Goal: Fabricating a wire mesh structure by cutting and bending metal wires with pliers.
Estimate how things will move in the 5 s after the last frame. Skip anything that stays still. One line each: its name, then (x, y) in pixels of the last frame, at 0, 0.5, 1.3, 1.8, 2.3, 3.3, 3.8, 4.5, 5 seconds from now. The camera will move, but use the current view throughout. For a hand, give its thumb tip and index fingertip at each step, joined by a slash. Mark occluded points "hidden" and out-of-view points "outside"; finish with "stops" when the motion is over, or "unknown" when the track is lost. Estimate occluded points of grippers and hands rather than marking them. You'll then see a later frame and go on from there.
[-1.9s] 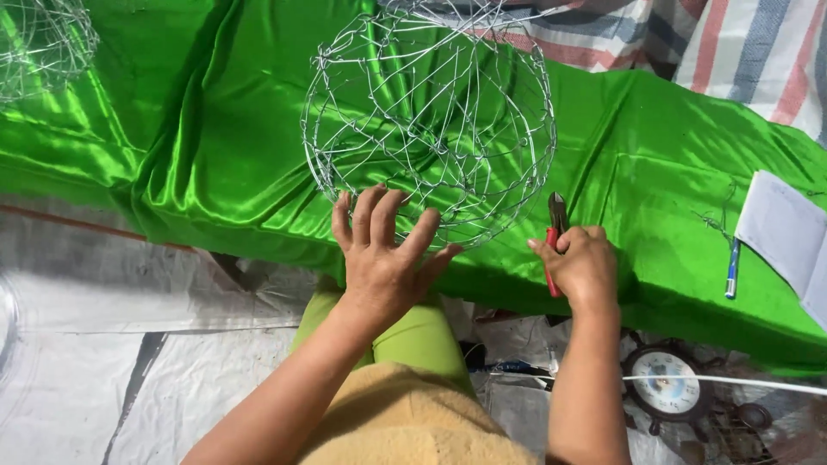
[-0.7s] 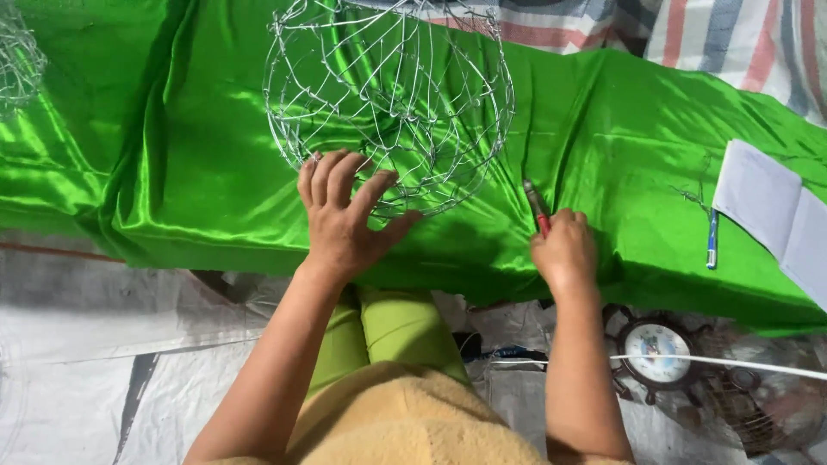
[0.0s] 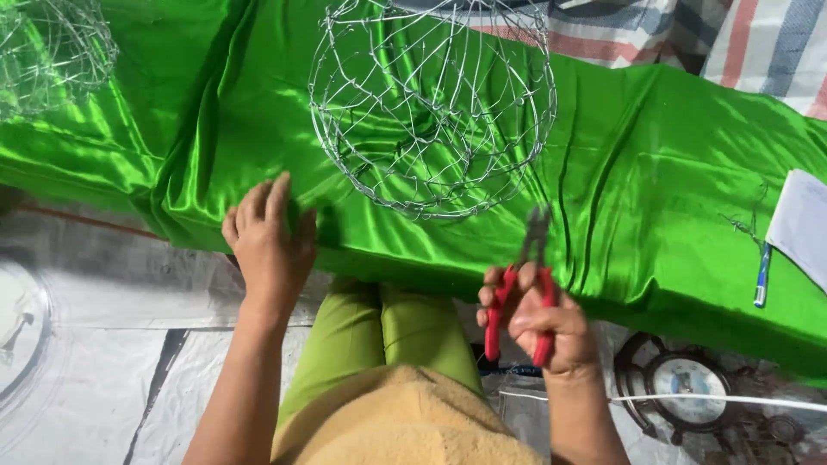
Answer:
round wire mesh basket: (433, 99) (433, 99) (433, 99) (428, 101) (432, 108) (436, 106) (449, 108) (446, 103) (475, 122)
red-handled cutting pliers: (527, 274) (488, 309) (456, 334) (456, 328) (473, 307) (466, 288) (551, 255) (589, 232) (583, 249)
left hand: (310, 208)/(288, 175) (278, 161)/(266, 127) (421, 192)/(419, 166) (411, 201)/(434, 177) (448, 219)/(426, 190) (436, 225)/(422, 195) (445, 224)/(415, 191) (438, 231)/(403, 198) (429, 237)/(418, 177)
right hand: (521, 326)/(533, 295) (493, 356)/(470, 324) (467, 392)/(427, 327) (466, 382)/(430, 318) (492, 362)/(450, 316) (511, 342)/(477, 302) (515, 277)/(529, 239) (565, 245)/(586, 242) (528, 229)/(574, 196)

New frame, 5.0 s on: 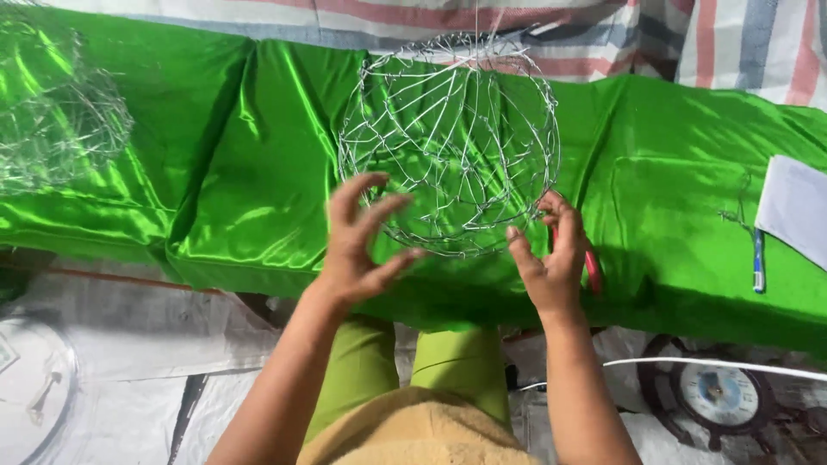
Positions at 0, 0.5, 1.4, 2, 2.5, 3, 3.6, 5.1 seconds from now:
left hand: (420, 246)/(403, 194) (300, 194)/(290, 174) (426, 247)/(399, 235) (429, 256)/(405, 248) (430, 249)/(410, 249) (426, 237)/(407, 253) (432, 249)/(405, 253) (413, 234)/(403, 250)
right hand: (510, 230)/(546, 195) (505, 205)/(527, 200) (500, 225)/(560, 190) (415, 244)/(409, 211) (416, 247)/(433, 218) (413, 228)/(428, 220) (469, 248)/(473, 218) (462, 239)/(462, 220)

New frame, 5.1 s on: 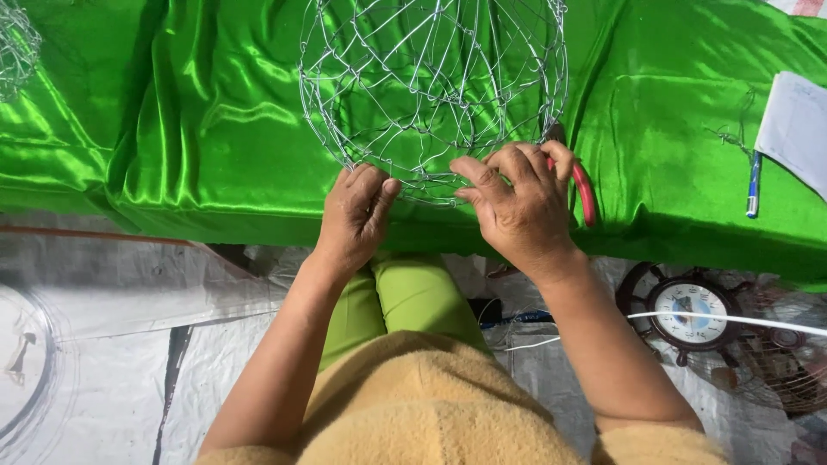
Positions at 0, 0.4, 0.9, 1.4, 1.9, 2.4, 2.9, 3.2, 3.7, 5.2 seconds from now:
round wire mesh basket: (433, 78) (423, 58) (426, 51) (422, 35) (441, 45) (457, 54) (454, 59) (439, 46) (420, 51) (446, 34)
red-handled cutting pliers: (575, 178) (575, 178) (575, 178) (575, 178) (579, 162) (588, 158) (594, 159) (627, 165) (580, 207) (322, 232)
left hand: (399, 179)/(388, 198) (385, 134)/(391, 162) (386, 96)/(402, 134) (395, 104)/(405, 135) (416, 143)/(421, 162) (427, 179)/(432, 168) (424, 178)/(430, 171) (413, 149)/(422, 135) (354, 194)/(348, 171) (399, 160)/(415, 125)
right hand: (456, 183)/(457, 160) (477, 166)/(480, 152) (400, 177)/(410, 160) (411, 164)/(407, 167) (544, 189)/(565, 176) (558, 174)/(581, 171) (562, 180)/(579, 196) (599, 193)/(612, 189) (581, 272)/(584, 269) (481, 258)/(461, 281)

